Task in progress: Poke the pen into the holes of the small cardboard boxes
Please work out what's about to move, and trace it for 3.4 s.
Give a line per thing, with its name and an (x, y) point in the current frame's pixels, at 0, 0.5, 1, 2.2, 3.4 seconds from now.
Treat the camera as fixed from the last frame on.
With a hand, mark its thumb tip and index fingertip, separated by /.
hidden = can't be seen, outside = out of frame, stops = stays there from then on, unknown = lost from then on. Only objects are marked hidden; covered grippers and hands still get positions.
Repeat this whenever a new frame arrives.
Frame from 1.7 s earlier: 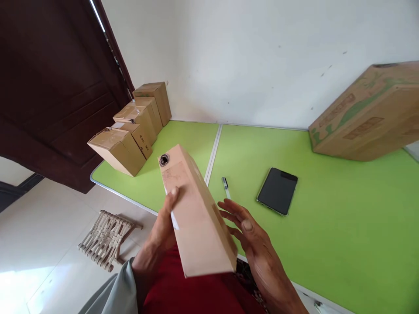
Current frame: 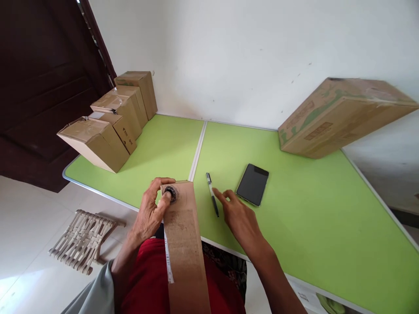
small cardboard box with round hole: (185, 247) (188, 245) (204, 251) (206, 252) (191, 237)
black and clear pen: (213, 194) (210, 183) (203, 193) (215, 214) (211, 175)
left hand: (168, 190)/(174, 186) (172, 192)/(176, 185) (204, 211)/(198, 186) (208, 219)/(200, 183) (195, 209)/(190, 182)
right hand: (233, 206)/(214, 192) (221, 183)/(214, 187) (256, 197)/(237, 195) (243, 207)/(226, 199) (207, 174)/(207, 170)

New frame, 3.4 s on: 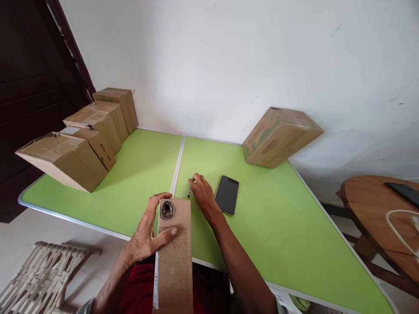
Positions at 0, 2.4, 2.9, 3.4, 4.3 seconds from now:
small cardboard box with round hole: (174, 255) (169, 275) (173, 267) (170, 264) (259, 162)
smartphone: (227, 194) hidden (224, 219) (219, 219) (230, 226)
left hand: (176, 226)/(171, 197) (181, 230)/(176, 197) (156, 207)/(168, 195) (152, 201)/(165, 198) (256, 173)/(222, 130)

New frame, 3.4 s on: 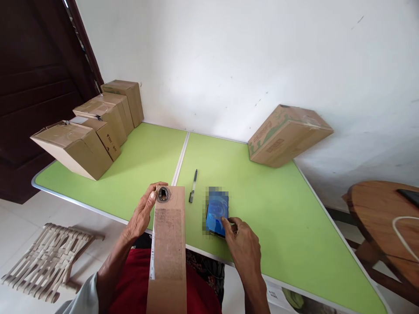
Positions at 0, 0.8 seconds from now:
small cardboard box with round hole: (168, 249) (262, 158)
smartphone: (217, 212) (227, 216)
left hand: (154, 190)/(166, 189) (257, 167)/(226, 124)
right hand: (222, 214)/(226, 222) (250, 172)/(284, 164)

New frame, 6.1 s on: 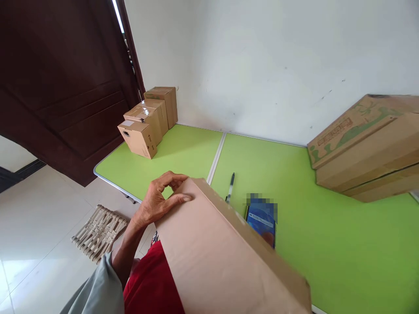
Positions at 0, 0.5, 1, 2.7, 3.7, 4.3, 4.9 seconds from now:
black and clear pen: (230, 188) (230, 188) (230, 188) (230, 188) (230, 188) (227, 185) (247, 222)
small cardboard box with torn corner hole: (226, 257) (222, 245) (210, 256) (226, 303) (185, 261) (184, 268) (184, 275)
left hand: (194, 196)/(191, 183) (215, 206)/(212, 179) (180, 251)/(196, 182) (227, 235)/(246, 244) (198, 236)/(199, 235) (194, 252)/(203, 241) (191, 252)/(204, 240)

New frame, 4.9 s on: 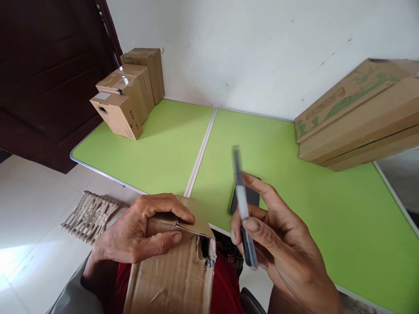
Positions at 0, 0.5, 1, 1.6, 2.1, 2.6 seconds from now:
black and clear pen: (244, 206) (265, 226) (296, 255) (308, 263) (327, 271) (342, 277)
small cardboard box with torn corner hole: (174, 262) (176, 269) (183, 277) (191, 279) (191, 286) (194, 286)
left hand: (181, 237)/(194, 224) (186, 240)/(196, 227) (202, 258)/(207, 229) (210, 240)/(219, 239) (208, 232)/(218, 231) (209, 233)/(217, 230)

